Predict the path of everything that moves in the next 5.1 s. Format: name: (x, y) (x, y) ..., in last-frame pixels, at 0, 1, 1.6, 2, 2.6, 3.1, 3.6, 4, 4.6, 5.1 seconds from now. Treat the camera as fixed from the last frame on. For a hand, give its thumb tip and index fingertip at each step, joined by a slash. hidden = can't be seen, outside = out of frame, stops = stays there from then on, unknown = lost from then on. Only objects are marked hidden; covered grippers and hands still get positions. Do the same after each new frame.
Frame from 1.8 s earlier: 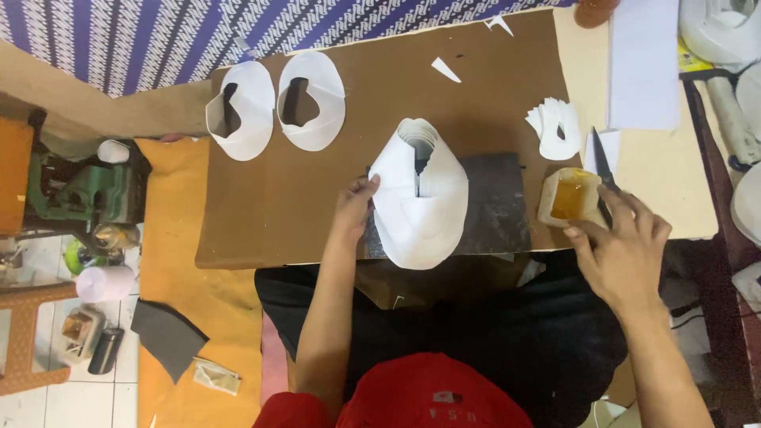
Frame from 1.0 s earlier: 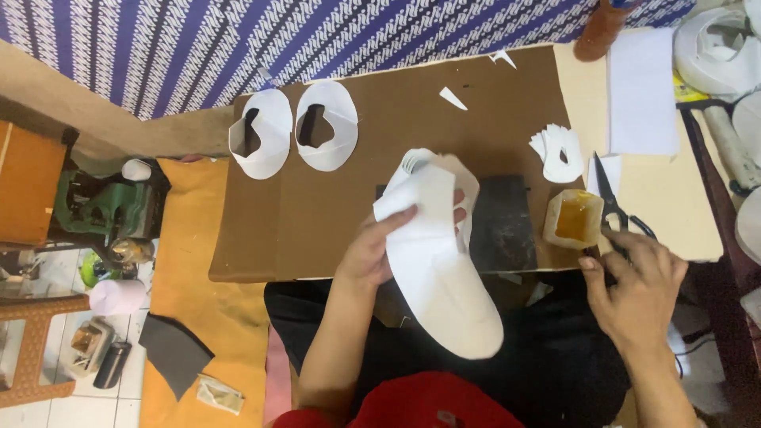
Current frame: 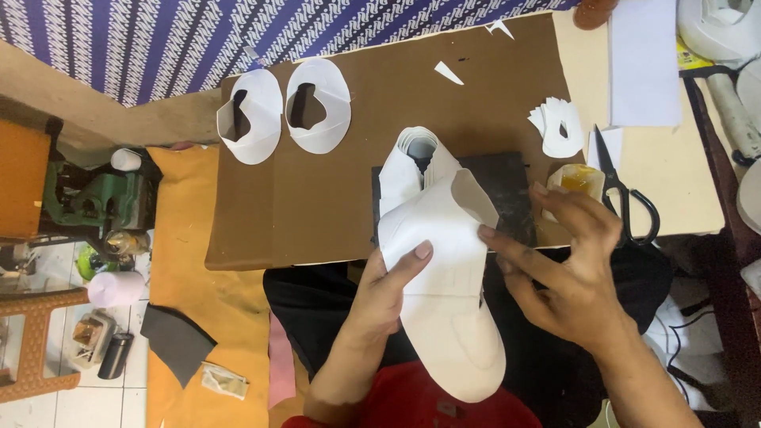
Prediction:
white shoe upper: (445, 279) (439, 275) (437, 272) (438, 262) (442, 253) (444, 258) (434, 234) (413, 227) (410, 231) (412, 233)
left hand: (425, 245)/(434, 215) (424, 244)/(432, 215) (413, 225)/(423, 203) (407, 212)/(415, 194) (439, 240)/(444, 227) (433, 235)/(440, 223) (358, 244)/(399, 227) (389, 245)/(424, 213) (379, 238)/(408, 203) (377, 224)/(415, 197)
right hand: (511, 249)/(486, 236) (502, 263)/(477, 242) (497, 286)/(464, 270) (480, 286)/(471, 238) (468, 258)/(461, 223) (468, 263)/(457, 238) (470, 239)/(502, 194) (453, 237)/(461, 204) (456, 252)/(440, 228) (463, 271)/(454, 262)

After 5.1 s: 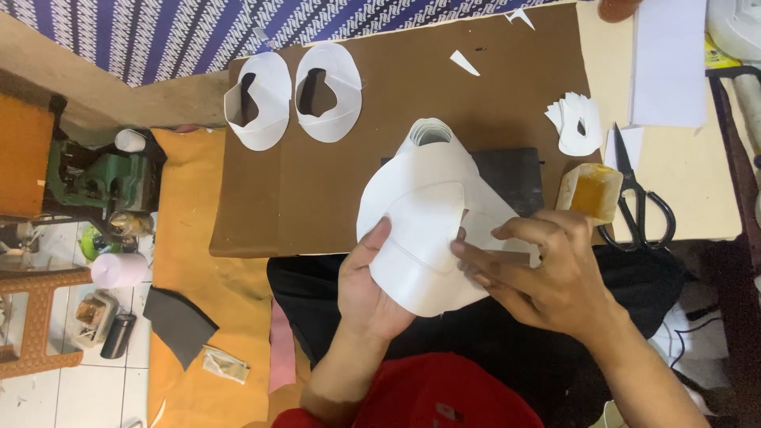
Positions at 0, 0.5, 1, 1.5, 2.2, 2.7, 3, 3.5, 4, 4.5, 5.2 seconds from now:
white shoe upper: (426, 228) (435, 203) (428, 211) (437, 223) (421, 220) (399, 196) (411, 162) (405, 68) (404, 76) stops
white shoe upper: (410, 164) (410, 164) (410, 164) (410, 164) (410, 164) (410, 164) (410, 164) (410, 164) (410, 164) (410, 164) (433, 170)
left hand: (390, 218)/(429, 191) (431, 224)/(440, 219) (443, 239)/(439, 254) (436, 235)/(417, 264) (415, 216)/(419, 224) (370, 181)/(373, 168) (360, 146)/(376, 146) (377, 75)/(369, 71) (372, 100)/(364, 103) (377, 115)/(363, 113) (426, 180)/(386, 173)
right hand: (479, 271)/(469, 261) (468, 254)/(480, 220) (474, 263)/(469, 237) (485, 255)/(460, 242) (479, 296)/(465, 286) (488, 234)/(531, 171) (462, 163)/(484, 104) (439, 69)/(466, 14) (441, 80)/(464, 47) (440, 86)/(457, 60) (563, 200)/(587, 183)

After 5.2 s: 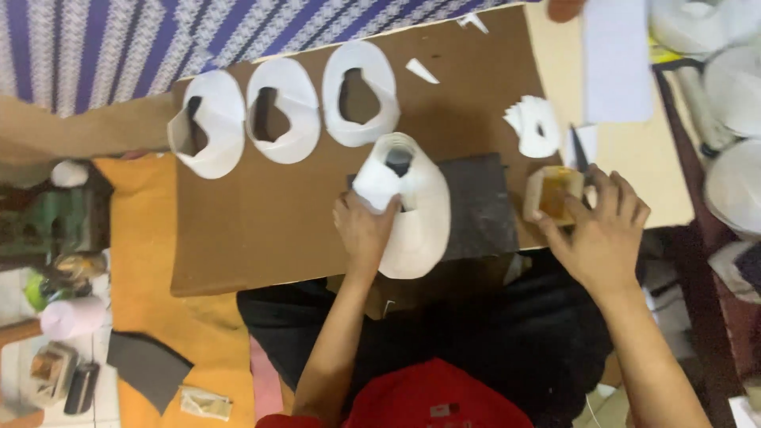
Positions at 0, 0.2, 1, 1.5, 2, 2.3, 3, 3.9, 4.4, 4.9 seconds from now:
white shoe upper: (407, 209) (407, 210) (410, 214) (418, 258) (430, 286) (437, 295) (435, 295) (438, 293) (437, 300) (433, 291)
left hand: (399, 198)/(357, 194) (393, 196)/(353, 192) (382, 191)/(405, 157) (400, 233)/(407, 194) (412, 275)/(421, 239) (409, 277)/(416, 241) (410, 278)/(420, 246) (416, 267)/(421, 246) (411, 258)/(419, 244) (405, 247)/(414, 232)
right hand: (537, 213)/(558, 193) (540, 219)/(564, 198) (559, 216)/(559, 209) (560, 242)/(574, 243) (500, 269)/(487, 250) (493, 268)/(480, 249) (496, 264)/(475, 246) (488, 293)/(462, 270) (497, 294)/(458, 289) (501, 310)/(468, 304)

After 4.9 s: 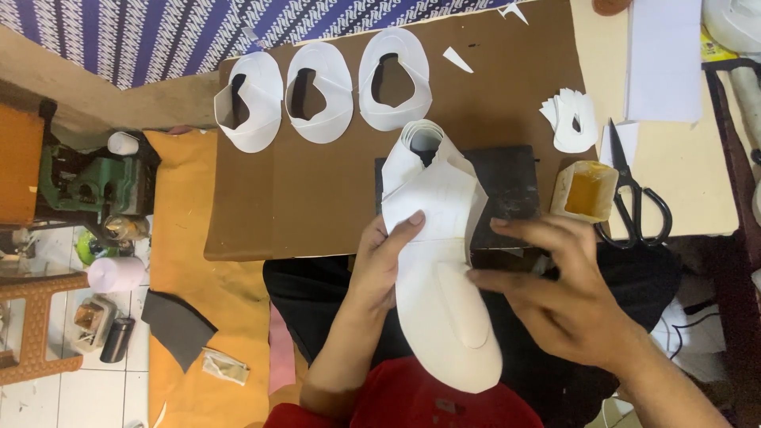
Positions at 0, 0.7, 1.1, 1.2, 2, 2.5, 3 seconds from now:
white shoe upper: (442, 259) (425, 230) (420, 234) (418, 234) (413, 225) (398, 205) (420, 212)
left hand: (420, 216)/(430, 205) (397, 249)/(430, 220) (392, 248)/(426, 218) (389, 246)/(421, 218) (383, 254)/(411, 240) (375, 225)/(397, 186) (387, 225)/(410, 184)
right hand: (507, 279)/(474, 270) (452, 245)/(474, 206) (454, 245)/(453, 217) (454, 247)/(450, 221) (468, 259)/(474, 222) (566, 219)/(592, 195) (566, 203)/(566, 204)

